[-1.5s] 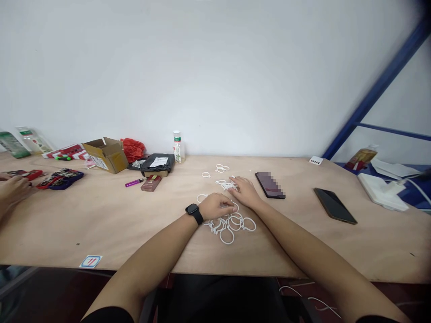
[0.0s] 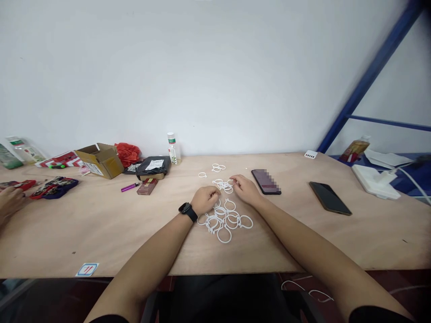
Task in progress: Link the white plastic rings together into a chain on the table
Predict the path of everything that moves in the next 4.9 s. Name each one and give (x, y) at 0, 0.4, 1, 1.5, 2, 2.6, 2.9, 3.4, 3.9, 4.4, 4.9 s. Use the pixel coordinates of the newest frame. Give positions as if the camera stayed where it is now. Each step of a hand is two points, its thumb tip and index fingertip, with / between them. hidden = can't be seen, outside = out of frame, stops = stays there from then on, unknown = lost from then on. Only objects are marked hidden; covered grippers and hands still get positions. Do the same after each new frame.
white plastic ring: (231, 182) (231, 182) (231, 182) (231, 182) (231, 182) (231, 182) (231, 182) (231, 182) (231, 184) (223, 187) (221, 187)
left hand: (215, 196)/(221, 197) (222, 199)/(222, 200) (222, 199)/(222, 202) (223, 200)/(223, 202) (224, 200)/(223, 202) (224, 201)/(223, 203) (224, 200)/(224, 203) (224, 200)/(223, 203) (222, 197)/(223, 198) (221, 191)/(222, 190) (220, 189)/(220, 192)
right hand: (235, 184)/(229, 179) (237, 185)/(235, 184) (239, 179)/(236, 178) (238, 186)/(234, 185) (234, 184)/(232, 185) (237, 186)/(232, 184) (235, 182)/(234, 183) (249, 175)/(246, 165) (236, 184)/(233, 184) (227, 186)/(222, 185) (225, 188)/(221, 185)

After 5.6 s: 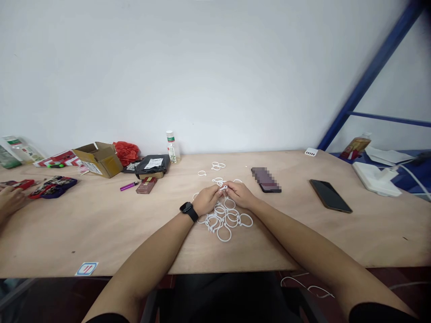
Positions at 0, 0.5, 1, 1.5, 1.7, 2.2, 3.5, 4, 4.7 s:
white plastic ring: (237, 181) (235, 181) (233, 180) (221, 189) (219, 191) (222, 190) hidden hidden hidden
left hand: (223, 191)/(223, 196) (217, 186)/(215, 196) (220, 191)/(220, 191) (220, 190)/(221, 187) (219, 192)/(221, 187) (223, 192)/(225, 188) (220, 191)/(221, 191) (214, 184)/(218, 177) (217, 188)/(220, 182)
right hand: (226, 189)/(222, 193) (234, 182)/(228, 176) (236, 181)/(230, 177) (223, 190)/(220, 188) (220, 193)/(219, 190) (224, 190)/(221, 194) (228, 188)/(223, 184) (226, 189)/(220, 191) (227, 184)/(224, 184)

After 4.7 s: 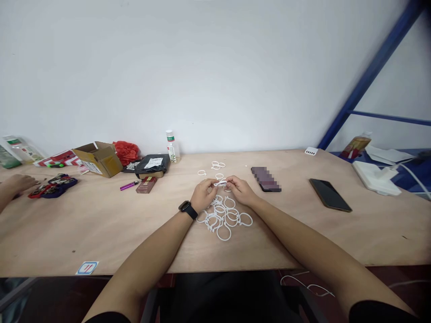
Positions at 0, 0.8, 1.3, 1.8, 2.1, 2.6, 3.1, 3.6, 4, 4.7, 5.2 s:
white plastic ring: hidden hidden hidden hidden hidden (225, 183) (224, 185) (220, 189) (219, 190) (218, 191) hidden
left hand: (216, 187)/(220, 182) (211, 187)/(219, 187) (213, 185)/(216, 184) (213, 186)/(216, 183) (208, 186)/(213, 186) (212, 189)/(218, 190) stops
right hand: (227, 184)/(224, 183) (228, 187)/(225, 185) (226, 186)/(221, 187) (221, 196)/(216, 198) (219, 199)/(212, 201) (229, 186)/(226, 181) (230, 186)/(229, 186) (221, 189)/(219, 191) (221, 190)/(220, 192) (225, 185)/(222, 184) (227, 185)/(226, 186)

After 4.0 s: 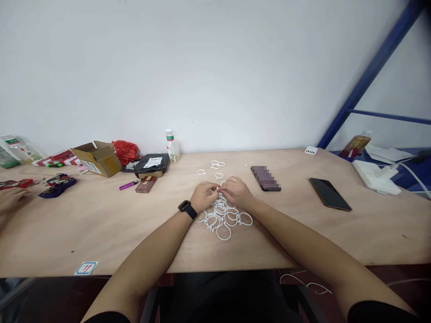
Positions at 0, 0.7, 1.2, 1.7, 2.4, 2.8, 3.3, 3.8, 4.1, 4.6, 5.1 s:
white plastic ring: (201, 171) (201, 171) (201, 171) (201, 171) (201, 171) (201, 171) (201, 171) (201, 171) (201, 171) (206, 172) (220, 189)
white plastic ring: (220, 176) (220, 176) (220, 176) (220, 176) (220, 176) (220, 176) (217, 181) (215, 186) hidden hidden hidden
white plastic ring: hidden hidden (225, 182) (221, 187) (219, 188) hidden hidden hidden hidden hidden hidden
left hand: (217, 190)/(222, 188) (212, 188)/(217, 189) (217, 190)/(220, 189) (218, 189)/(221, 186) (213, 188)/(219, 189) (213, 190)/(221, 191) (213, 184)/(217, 179) (215, 185)/(216, 185) (213, 188)/(217, 189) (221, 192)/(221, 194) (221, 186)/(219, 188)
right hand: (221, 189)/(219, 191) (225, 184)/(222, 183) (227, 184)/(226, 185) (224, 185)/(222, 188) (220, 189)/(220, 191) (226, 179)/(221, 173) (220, 179)/(219, 181) (216, 184)/(216, 186) (217, 175)/(214, 175) (211, 177)/(207, 176) (223, 182)/(221, 189)

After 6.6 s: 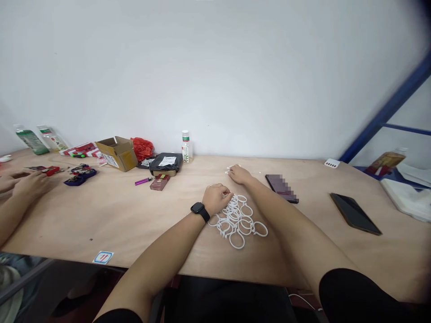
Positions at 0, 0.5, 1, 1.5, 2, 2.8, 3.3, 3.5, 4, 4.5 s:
white plastic ring: (230, 168) (257, 175) (256, 179) (246, 189) (246, 191) (246, 190) (246, 190) (245, 190) (246, 194) (241, 192)
white plastic ring: (232, 171) (248, 196) (253, 200) stops
white plastic ring: (228, 171) (240, 197) (241, 198) (242, 199) (243, 200) (234, 197) (229, 193) hidden hidden hidden
left hand: (232, 194)/(230, 196) (234, 196)/(232, 198) (234, 197)/(232, 199) (234, 197)/(232, 199) (235, 197)/(233, 198) (233, 197)/(236, 198) (225, 193)/(232, 190) (226, 195)/(232, 194) (230, 195)/(234, 193) (235, 196)/(238, 191)
right hand: (228, 173)/(228, 171) (243, 191)/(245, 188) (244, 184)/(246, 180) (248, 201)/(241, 198) (247, 200)/(243, 200) (237, 198)/(231, 197) (249, 189)/(244, 187) (251, 192)/(246, 189) (248, 195)/(245, 195) (245, 189)/(243, 193)

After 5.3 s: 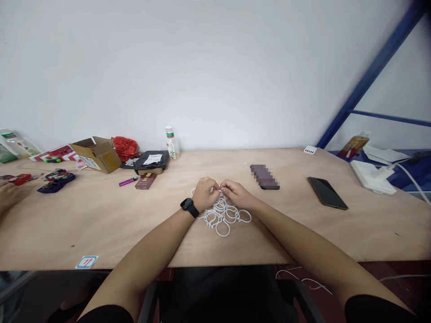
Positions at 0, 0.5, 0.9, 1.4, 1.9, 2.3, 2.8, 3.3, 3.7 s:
white plastic ring: hidden (239, 191) (238, 188) (222, 188) (215, 189) hidden hidden hidden hidden
left hand: (217, 190)/(219, 190) (213, 185)/(218, 185) (215, 184)/(219, 184) (221, 189)/(223, 189) (216, 186)/(219, 188) (206, 173)/(209, 175) (219, 188)/(221, 184) (221, 187)/(223, 193) (220, 185)/(220, 193)
right hand: (221, 188)/(221, 192) (241, 187)/(236, 182) (235, 187)/(233, 187) (221, 188)/(221, 189) (220, 191)/(216, 190) (229, 182)/(226, 182) (221, 196)/(216, 184) (224, 190)/(220, 188) (227, 193)/(219, 189)

